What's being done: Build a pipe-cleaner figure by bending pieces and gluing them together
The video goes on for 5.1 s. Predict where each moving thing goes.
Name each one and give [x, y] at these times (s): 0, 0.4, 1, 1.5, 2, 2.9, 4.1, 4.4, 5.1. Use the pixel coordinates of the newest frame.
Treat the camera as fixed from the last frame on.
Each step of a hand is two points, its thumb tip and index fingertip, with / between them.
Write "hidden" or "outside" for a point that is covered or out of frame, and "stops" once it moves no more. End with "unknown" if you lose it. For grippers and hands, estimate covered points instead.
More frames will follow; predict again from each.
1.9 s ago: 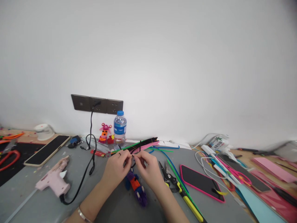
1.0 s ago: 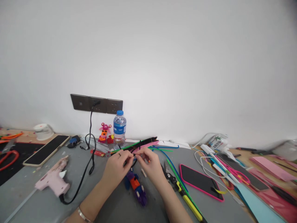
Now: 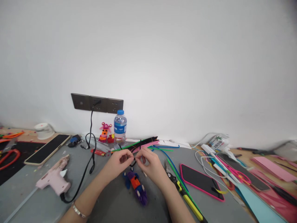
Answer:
left hand: [134, 157]/[132, 161] [133, 159]/[132, 163] [130, 176]/[130, 180] [130, 176]/[130, 180] [129, 177]/[130, 181] [131, 172]/[132, 172] [131, 164]/[133, 165] [135, 161]/[136, 160] [136, 161]/[135, 165]
right hand: [139, 158]/[137, 162] [137, 159]/[136, 164] [143, 154]/[141, 157] [141, 160]/[138, 161] [141, 166]/[135, 166] [143, 164]/[138, 165] [142, 161]/[141, 161] [140, 159]/[139, 161] [138, 164]/[139, 165]

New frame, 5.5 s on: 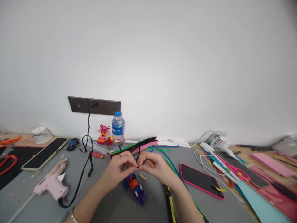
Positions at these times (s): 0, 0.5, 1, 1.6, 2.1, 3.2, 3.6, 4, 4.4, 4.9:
tiny dark pipe-cleaner piece: [138, 167] [139, 171] [138, 165] [140, 172] [139, 174] [137, 176] [137, 173] [136, 168] [144, 161] [148, 164]
left hand: [136, 166]/[137, 170] [137, 170]/[138, 174] [136, 165]/[137, 168] [137, 171]/[139, 173] [139, 173]/[138, 178] [135, 175]/[135, 178] [135, 174]/[134, 176] [134, 169]/[133, 172] [130, 167]/[129, 169] [122, 183]/[123, 177]
right hand: [137, 167]/[139, 168] [137, 170]/[139, 172] [139, 167]/[140, 164] [139, 170]/[140, 172] [139, 172]/[140, 175] [136, 175]/[139, 176] [136, 173]/[139, 174] [134, 168]/[137, 169] [144, 159]/[146, 162] [147, 163]/[150, 166]

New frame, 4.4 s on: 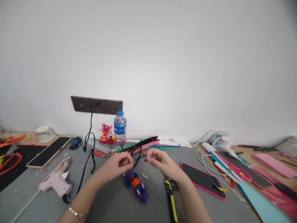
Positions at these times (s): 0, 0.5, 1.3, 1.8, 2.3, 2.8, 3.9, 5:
blue pipe cleaner: [146, 154] [146, 154] [146, 154] [146, 154] [146, 154] [146, 154] [146, 154] [154, 141]
bent black pipe cleaner: [133, 164] [133, 164] [133, 164] [133, 164] [133, 164] [133, 164] [129, 159] [135, 153]
left hand: [132, 166]/[131, 168] [124, 181]/[125, 176] [125, 179]/[129, 174] [127, 180]/[129, 175] [127, 179]/[129, 174] [129, 173]/[130, 168] [119, 151]/[120, 152] [124, 148]/[125, 146]
right hand: [146, 159]/[148, 161] [149, 162]/[152, 165] [138, 183]/[138, 184] [140, 180]/[139, 178] [138, 183]/[140, 180] [138, 181]/[142, 178] [161, 144]/[159, 149] [165, 145]/[161, 145]

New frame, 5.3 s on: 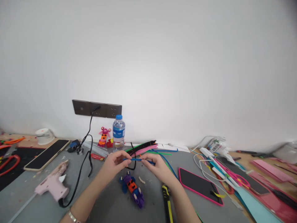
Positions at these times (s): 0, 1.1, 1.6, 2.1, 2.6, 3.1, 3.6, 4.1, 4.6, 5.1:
blue pipe cleaner: [137, 160] [134, 154] [137, 157] [142, 165] [140, 164] [140, 167] [130, 157] [130, 158] [133, 159] [146, 175]
yellow and black pliers: [167, 191] [167, 191] [167, 191] [167, 191] [167, 191] [167, 191] [167, 194] [168, 190] [175, 197] [160, 205]
left hand: [131, 161]/[131, 158] [128, 152]/[128, 155] [130, 155]/[129, 156] [141, 169]/[133, 170] [143, 177]/[135, 177] [143, 180]/[144, 181] [136, 163]/[132, 170] [135, 162]/[134, 160] [137, 160]/[139, 168] [147, 176]/[138, 186]
right hand: [141, 159]/[138, 161] [138, 155]/[130, 159] [143, 151]/[135, 163] [140, 157]/[138, 159] [137, 160]/[138, 160] [138, 158]/[137, 162] [159, 190]/[159, 170] [171, 209]/[173, 183] [175, 209]/[170, 186] outside/[157, 198]

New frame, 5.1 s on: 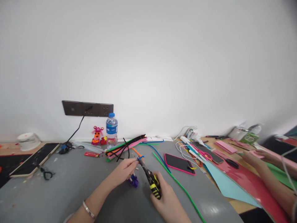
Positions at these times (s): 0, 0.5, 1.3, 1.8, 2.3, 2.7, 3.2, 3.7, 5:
blue pipe cleaner: [139, 159] [140, 160] [129, 150] [126, 149] [129, 151] [129, 149] [127, 145] [130, 145] [132, 145]
yellow and black pliers: [151, 180] [152, 181] [156, 166] [158, 162] stops
left hand: [140, 160]/[133, 170] [142, 162]/[135, 172] [133, 154]/[135, 154] [124, 145]/[126, 148] [131, 152]/[126, 155] [130, 151]/[125, 155] [129, 150]/[124, 150] [129, 152]/[123, 155] [129, 150]/[126, 149]
right hand: [155, 195]/[149, 178] [153, 196]/[148, 183] [151, 162]/[153, 154] [129, 138]/[127, 147] [129, 141]/[128, 150] [131, 140]/[131, 146] [129, 145]/[127, 144] [128, 145]/[129, 148] [127, 147]/[129, 149]

